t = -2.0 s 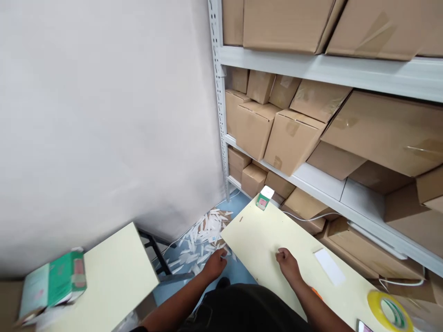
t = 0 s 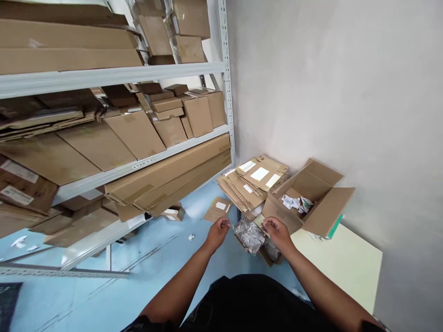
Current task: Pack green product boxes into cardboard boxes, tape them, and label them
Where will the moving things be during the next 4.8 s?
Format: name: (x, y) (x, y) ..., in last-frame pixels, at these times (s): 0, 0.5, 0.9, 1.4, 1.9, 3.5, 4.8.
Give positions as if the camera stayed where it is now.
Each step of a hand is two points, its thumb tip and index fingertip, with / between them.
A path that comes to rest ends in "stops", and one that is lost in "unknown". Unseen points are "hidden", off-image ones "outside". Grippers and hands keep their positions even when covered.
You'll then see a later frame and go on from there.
small brown cardboard box with white labels: (262, 173) (262, 173) (262, 173) (261, 173) (256, 164) outside hidden
left hand: (230, 225)/(230, 221) (233, 185)/(235, 181) (246, 171)/(243, 167) (249, 175)/(247, 171) (245, 159)/(245, 159) outside/(436, 317) unknown
right hand: (264, 222)/(263, 224) (249, 192)/(250, 196) (250, 192)/(252, 197) (251, 193)/(253, 198) (251, 194)/(253, 198) outside unknown

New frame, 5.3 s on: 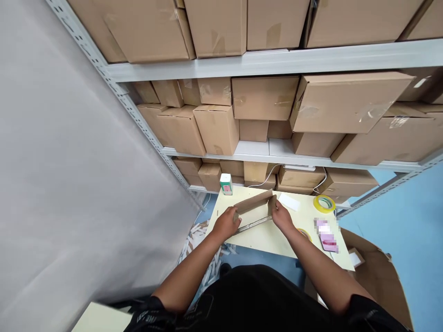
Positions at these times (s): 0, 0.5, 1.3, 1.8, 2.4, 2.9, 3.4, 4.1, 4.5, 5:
small brown cardboard box with white labels: (253, 212) (245, 204) (255, 203) (253, 205) (250, 212) (249, 215) (251, 212) (247, 213) (238, 220) (238, 220)
orange and blue tape dispenser: (304, 235) (304, 235) (304, 235) (304, 235) (304, 235) (304, 235) (295, 233) (289, 215) (252, 209) (251, 211)
left hand: (239, 219)/(238, 208) (235, 202)/(237, 195) (245, 215)/(246, 210) (243, 207)/(245, 194) (239, 210)/(239, 199) (237, 212)/(237, 204) (237, 212)/(242, 208) (242, 215)/(247, 215) (244, 211)/(247, 213) (240, 199)/(242, 207)
right hand: (272, 205)/(271, 199) (271, 209)/(274, 206) (271, 215)/(272, 212) (271, 215)/(282, 204) (273, 215)/(273, 214) (267, 214)/(270, 220) (293, 236)/(298, 236) (290, 214)/(294, 213) (253, 205)/(257, 207) (250, 209)/(254, 209)

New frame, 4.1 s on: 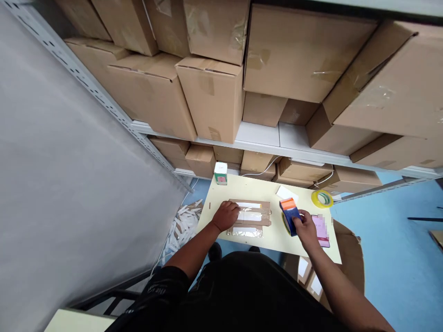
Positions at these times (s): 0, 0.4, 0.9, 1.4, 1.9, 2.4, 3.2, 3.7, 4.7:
small brown cardboard box with white labels: (248, 218) (239, 229) (239, 229) (239, 229) (239, 229) (239, 229) (245, 225) (251, 225) (260, 220)
orange and blue tape dispenser: (291, 216) (252, 212) (250, 212) (248, 213) (247, 213) (255, 215) (255, 213) (258, 213) (310, 222)
left hand: (238, 213)/(243, 213) (242, 211)/(244, 211) (239, 198)/(239, 205) (239, 203)/(238, 208) (229, 205)/(228, 208) (226, 215)/(227, 219) (242, 225)/(244, 203) (249, 228)/(248, 203) (249, 228)/(248, 204)
right hand: (292, 215)/(294, 212) (254, 207)/(257, 207) (249, 210)/(253, 208) (249, 212)/(252, 209) (250, 211)/(253, 208) (256, 212)/(259, 212) (256, 212)/(259, 211) (256, 212)/(259, 211) (304, 218)/(306, 219)

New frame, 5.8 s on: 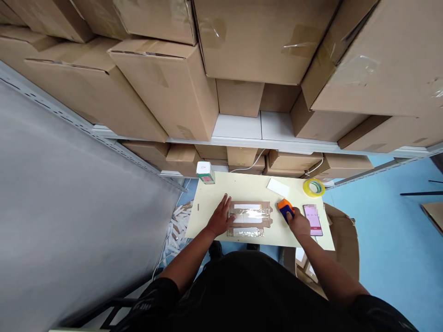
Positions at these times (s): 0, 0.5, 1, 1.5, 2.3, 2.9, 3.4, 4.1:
small brown cardboard box with white labels: (248, 218) (247, 216) (246, 208) (248, 212) (247, 206) (247, 213) (246, 210) (178, 280)
left hand: (234, 215)/(231, 198) (234, 211)/(234, 207) (226, 227)/(227, 208) (234, 202)/(232, 204) (225, 205)/(224, 211) (227, 226)/(224, 208) (230, 220)/(223, 220) outside/(148, 330)
right hand: (288, 212)/(291, 210) (265, 209)/(265, 210) (265, 231)/(264, 216) (263, 202)/(263, 204) (269, 210)/(269, 211) (264, 221)/(265, 212) (263, 213)/(262, 212) (204, 251)/(209, 240)

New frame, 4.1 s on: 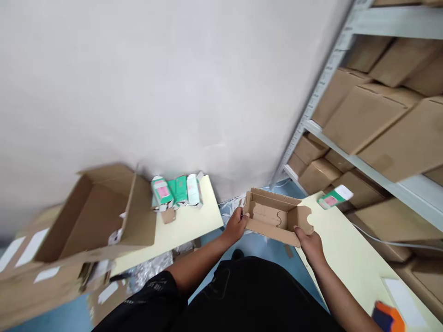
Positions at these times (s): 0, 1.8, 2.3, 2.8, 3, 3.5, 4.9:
small brown cardboard box with white labels: (274, 218) (155, 249) (160, 241) (158, 246) (157, 248) (157, 251) (315, 236)
wad of crumpled white paper: hidden hidden (111, 207) (89, 208) (82, 216) (124, 255) (317, 240)
right hand: (296, 226)/(296, 227) (199, 244)/(204, 250) (199, 234)/(204, 240) unknown

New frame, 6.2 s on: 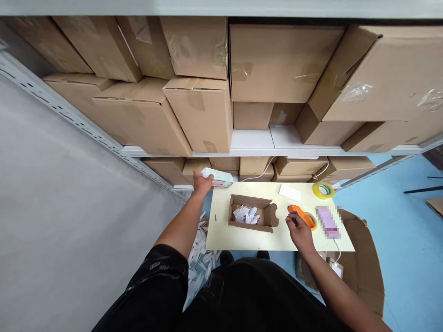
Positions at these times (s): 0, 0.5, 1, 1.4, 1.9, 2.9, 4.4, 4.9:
small brown cardboard box with white labels: (251, 214) (251, 214) (249, 224) (247, 224) (247, 222) (249, 223) (250, 213) (251, 218)
green and white product box: (218, 178) (249, 207) (250, 211) (248, 215) (248, 215) (250, 220) stops
left hand: (212, 176)/(203, 173) (235, 204)/(228, 204) (234, 208)/(232, 208) (233, 213)/(229, 208) (230, 213)/(228, 200) (236, 216)/(229, 196) (237, 224)/(237, 211) (234, 213)/(234, 208)
right hand: (287, 218)/(287, 216) (264, 210)/(265, 217) (264, 215)/(267, 220) (262, 220)/(265, 221) (265, 220)/(269, 220) (264, 225)/(264, 228) (266, 219)/(267, 224) (265, 220)/(266, 225)

